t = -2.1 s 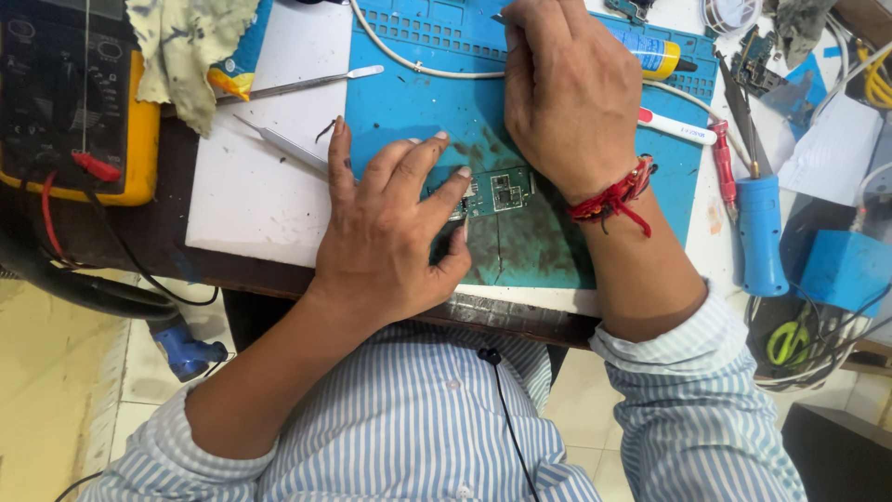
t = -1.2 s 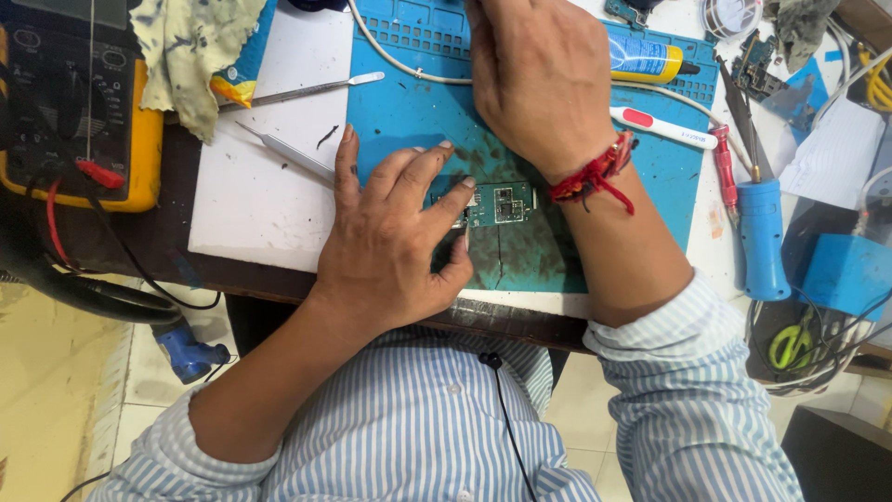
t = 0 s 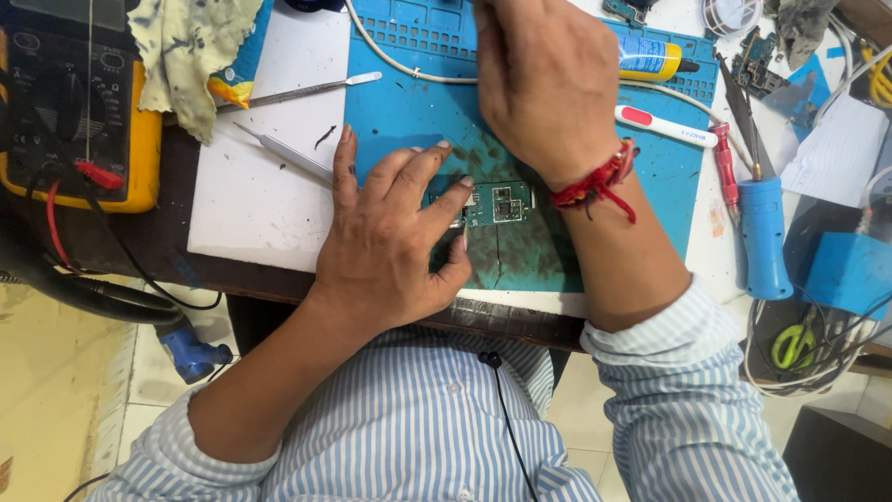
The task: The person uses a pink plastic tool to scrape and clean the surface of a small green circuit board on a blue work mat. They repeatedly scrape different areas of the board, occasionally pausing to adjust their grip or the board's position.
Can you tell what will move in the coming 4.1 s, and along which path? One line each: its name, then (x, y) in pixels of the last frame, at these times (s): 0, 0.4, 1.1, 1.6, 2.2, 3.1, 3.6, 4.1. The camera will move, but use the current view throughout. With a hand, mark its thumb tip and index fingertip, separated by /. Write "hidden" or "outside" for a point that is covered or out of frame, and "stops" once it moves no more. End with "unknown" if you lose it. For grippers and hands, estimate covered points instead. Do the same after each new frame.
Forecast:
right hand: (494, 17)/(495, 13) (483, 15)/(484, 9) (511, 10)/(511, 14) outside/(538, 2) (514, 201)/(506, 189) (521, 30)/(507, 10) (515, 18)/(504, 4) unknown

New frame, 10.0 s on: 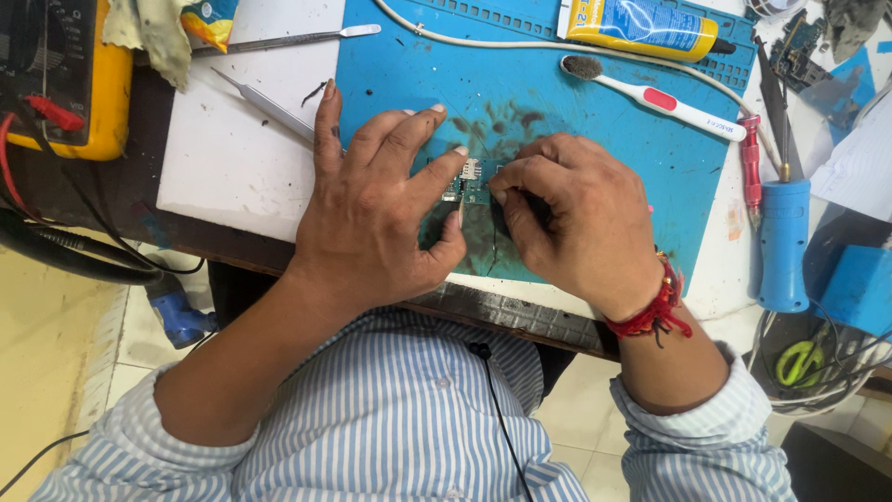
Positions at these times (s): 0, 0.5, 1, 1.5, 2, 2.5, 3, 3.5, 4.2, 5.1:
small green circuit board: (477, 181) (476, 181) (481, 181) (478, 181) (479, 181) (480, 181) (481, 181) (481, 180) (480, 179) (487, 203)
pink plastic scraping tool: hidden hidden (543, 180) hidden hidden hidden hidden (543, 175) hidden (598, 310)
right hand: (509, 197)/(500, 186) (508, 197)/(500, 187) (522, 187)/(514, 176) (512, 198)/(503, 188) (511, 197)/(504, 187) (511, 198)/(505, 188) (512, 198)/(505, 188) (522, 181)/(521, 173) (532, 197)/(518, 186) (559, 250)/(569, 226)

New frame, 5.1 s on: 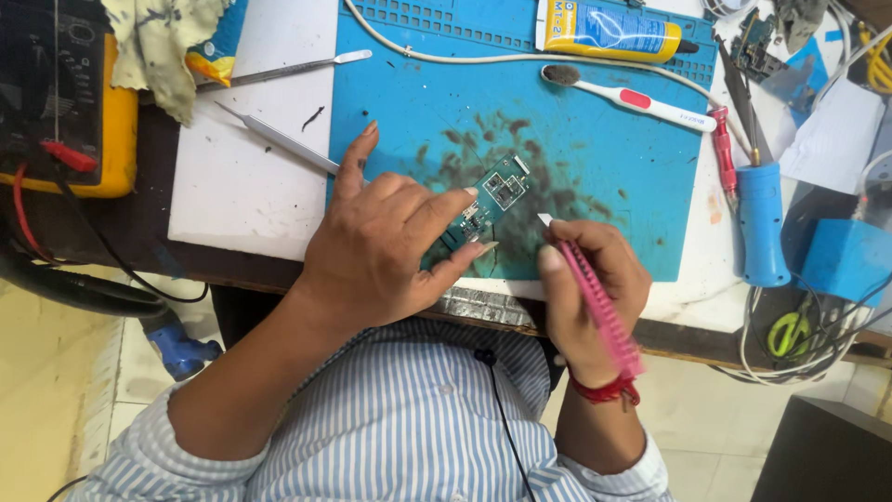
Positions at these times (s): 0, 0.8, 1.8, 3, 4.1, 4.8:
pink plastic scraping tool: (595, 300) (567, 282) (564, 286) stops
right hand: (554, 246)/(561, 224) (515, 237)/(519, 225) (508, 238)/(512, 229) stops

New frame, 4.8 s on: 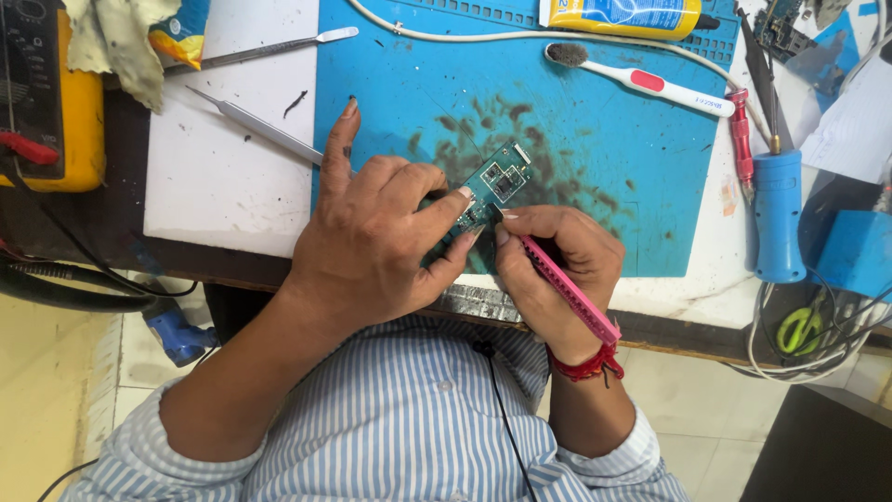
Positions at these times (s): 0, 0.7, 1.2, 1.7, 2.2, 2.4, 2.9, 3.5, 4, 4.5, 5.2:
pink plastic scraping tool: (563, 283) (574, 278) (506, 75) (497, 12) (585, 91) (668, 204) (612, 279) (584, 271) (594, 261) stops
left hand: (466, 240)/(459, 200) (463, 239)/(457, 198) (462, 241)/(457, 197) (461, 242)/(456, 198) (464, 240)/(458, 182) (457, 242)/(462, 179) (464, 237)/(461, 169) stops
right hand: (507, 231)/(510, 222) (516, 228)/(516, 216) (506, 38)/outside outside (558, 28)/outside (642, 143)/(587, 124) (564, 223)/(570, 207) (524, 220)/(533, 198) stops

